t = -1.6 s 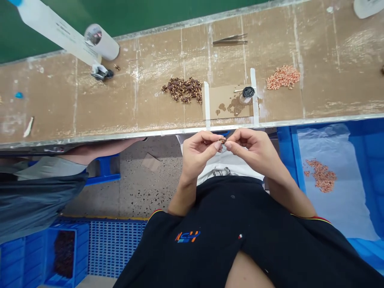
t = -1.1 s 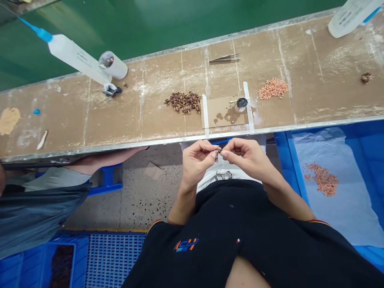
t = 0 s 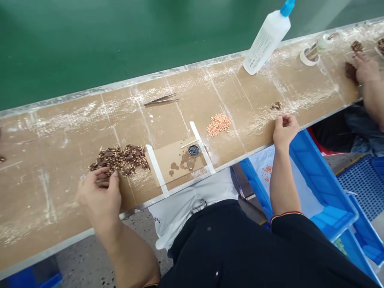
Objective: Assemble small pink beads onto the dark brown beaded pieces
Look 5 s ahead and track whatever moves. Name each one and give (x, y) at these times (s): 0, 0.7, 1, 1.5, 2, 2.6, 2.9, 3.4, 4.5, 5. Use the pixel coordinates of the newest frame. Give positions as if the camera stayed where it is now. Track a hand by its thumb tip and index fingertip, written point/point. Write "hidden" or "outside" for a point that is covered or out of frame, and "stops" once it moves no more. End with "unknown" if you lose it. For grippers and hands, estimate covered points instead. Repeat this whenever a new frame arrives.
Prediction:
dark brown beaded piece: hidden (111, 193) (126, 191) (150, 174) (146, 176) (142, 176) (142, 177) (142, 177) (144, 178) (147, 179)
small pink bead: hidden hidden hidden hidden hidden hidden hidden hidden (232, 140) (208, 147)
left hand: (116, 175)/(110, 170) (120, 191)/(110, 190) (131, 191)/(126, 189) (152, 174)/(150, 171) (146, 178)/(144, 171) (142, 178)/(140, 170) (143, 179)/(139, 170) (143, 179)/(141, 170) (145, 181)/(144, 170) (147, 184)/(145, 175)
right hand: (279, 116)/(277, 118) (230, 135)/(231, 135) (234, 132)/(234, 133) (232, 131)/(234, 132) (232, 132)/(231, 133) (231, 135)/(233, 135) (230, 134)/(231, 136) (233, 134)/(233, 137) (235, 142)/(238, 142) (212, 146)/(214, 149)

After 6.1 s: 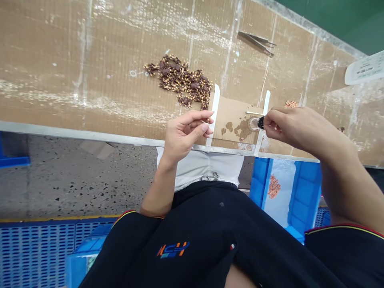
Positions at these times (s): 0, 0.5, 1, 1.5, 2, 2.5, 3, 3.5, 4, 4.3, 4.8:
dark brown beaded piece: (207, 122) (208, 121) (212, 121) (252, 147) (259, 151) (256, 151) (252, 150) (250, 148) (249, 147) (251, 144) (246, 143)
small pink bead: hidden hidden (277, 124) (257, 148) (263, 153) (260, 149) hidden hidden hidden hidden hidden
left hand: (215, 125)/(211, 115) (212, 127)/(212, 116) (216, 127)/(214, 115) (256, 155)/(255, 144) (263, 157)/(258, 147) (261, 155)/(253, 146) (256, 154)/(249, 144) (255, 154)/(250, 144) (257, 155)/(255, 143) (256, 151)/(253, 140) (253, 149)/(246, 140)
right hand: (269, 124)/(271, 131) (269, 123)/(271, 132) (276, 128)/(283, 134) (265, 149)/(254, 157) (262, 157)/(258, 161) (269, 150)/(255, 158) (250, 152)/(252, 158) (241, 148)/(250, 155) (240, 148)/(249, 155) (251, 144)/(247, 152) (246, 145)/(246, 152)

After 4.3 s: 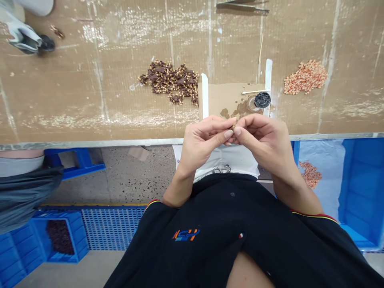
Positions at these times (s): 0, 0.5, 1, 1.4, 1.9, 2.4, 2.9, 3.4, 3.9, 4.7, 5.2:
dark brown beaded piece: (233, 128) (233, 128) (235, 129) (234, 128) (230, 127) (232, 129) (230, 130) (231, 131) (230, 132) outside outside
left hand: (240, 135)/(238, 124) (235, 133)/(233, 125) (240, 137)/(236, 128) (236, 137)/(234, 128) (235, 132)/(231, 122) (236, 130)/(227, 131) (235, 130)/(222, 130) (237, 134)/(220, 132) (229, 131)/(223, 127) (186, 98)/(187, 88) (169, 97)/(169, 98)
right hand: (227, 129)/(236, 137) (236, 130)/(235, 138) (239, 130)/(235, 142) (235, 133)/(234, 142) (231, 132)/(233, 141) (228, 132)/(237, 138) (226, 129)/(236, 140) (223, 134)/(238, 142) (230, 133)/(242, 142) (381, 91)/(374, 94) (304, 97)/(300, 101)

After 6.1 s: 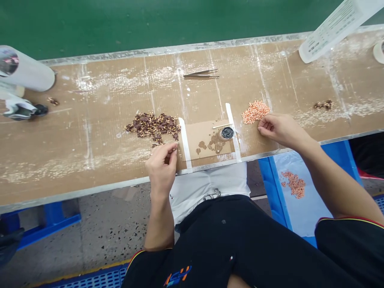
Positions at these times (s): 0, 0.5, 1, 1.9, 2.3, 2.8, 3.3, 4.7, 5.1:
dark brown beaded piece: (176, 146) (179, 145) (179, 148) (183, 146) (183, 149) (181, 149) (181, 152) (185, 152) (195, 164)
small pink bead: hidden hidden hidden hidden (262, 130) (235, 131) (230, 129) (228, 143) (203, 164)
left hand: (173, 150)/(178, 146) (179, 147)/(179, 142) (181, 148)/(179, 145) (184, 147)/(181, 142) (183, 150)/(181, 145) (182, 152)/(181, 146) (181, 152)/(183, 147) (188, 155)/(187, 150) (199, 167)/(194, 161)
right hand: (260, 130)/(263, 132) (261, 130)/(267, 131) (263, 134)/(267, 133) (266, 133)/(271, 135) (263, 134)/(266, 136) (240, 131)/(240, 135) (235, 128)/(234, 133) (229, 141)/(233, 150) (206, 163)/(210, 172)

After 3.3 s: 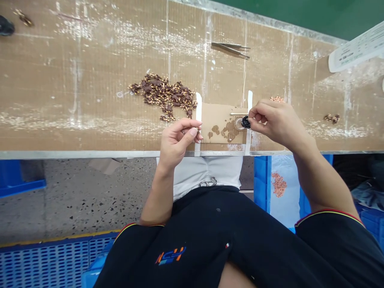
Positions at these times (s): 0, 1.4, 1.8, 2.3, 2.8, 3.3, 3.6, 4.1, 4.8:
dark brown beaded piece: (198, 130) (202, 131) (215, 146) (217, 152) (218, 154) (216, 154) (215, 154) (213, 151) (213, 149)
small pink bead: (248, 118) (254, 131) (224, 147) (220, 151) hidden hidden hidden hidden hidden
left hand: (198, 130)/(200, 125) (207, 134)/(203, 130) (220, 150)/(211, 143) (223, 157)/(220, 151) (226, 163)/(222, 152) (221, 162)/(221, 152) (219, 161)/(221, 152) (217, 157)/(217, 149) (216, 155)/(214, 149)
right hand: (253, 119)/(252, 124) (255, 130)/(260, 139) (227, 147)/(231, 157) (222, 150)/(225, 161) (221, 153)/(227, 163) (220, 153)/(221, 162) (221, 155)/(216, 161) (221, 154)/(216, 161) (219, 155)/(207, 157)

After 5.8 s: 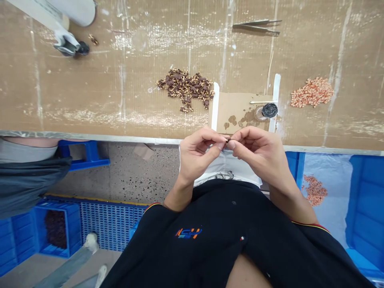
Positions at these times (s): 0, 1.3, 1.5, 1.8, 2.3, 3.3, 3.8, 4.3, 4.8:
dark brown beaded piece: (227, 139) (228, 139) (227, 138) (227, 138) (225, 138) outside stops
dark brown beaded piece: hidden hidden hidden hidden hidden (181, 104) (173, 113) (177, 118) hidden
left hand: (227, 143)/(224, 144) (235, 140)/(230, 139) (232, 141)/(228, 138) (231, 141)/(227, 137) (230, 140)/(226, 137) (182, 107)/(180, 102) (175, 116)/(177, 110) (174, 120)/(184, 117) (183, 121)/(191, 120)
right hand: (218, 147)/(230, 148) (222, 145)/(233, 148) (222, 145)/(232, 148) (222, 143)/(231, 148) (221, 140)/(233, 147) outside (324, 116)/(323, 118) (312, 107)/(305, 113) (308, 117)/(308, 119)

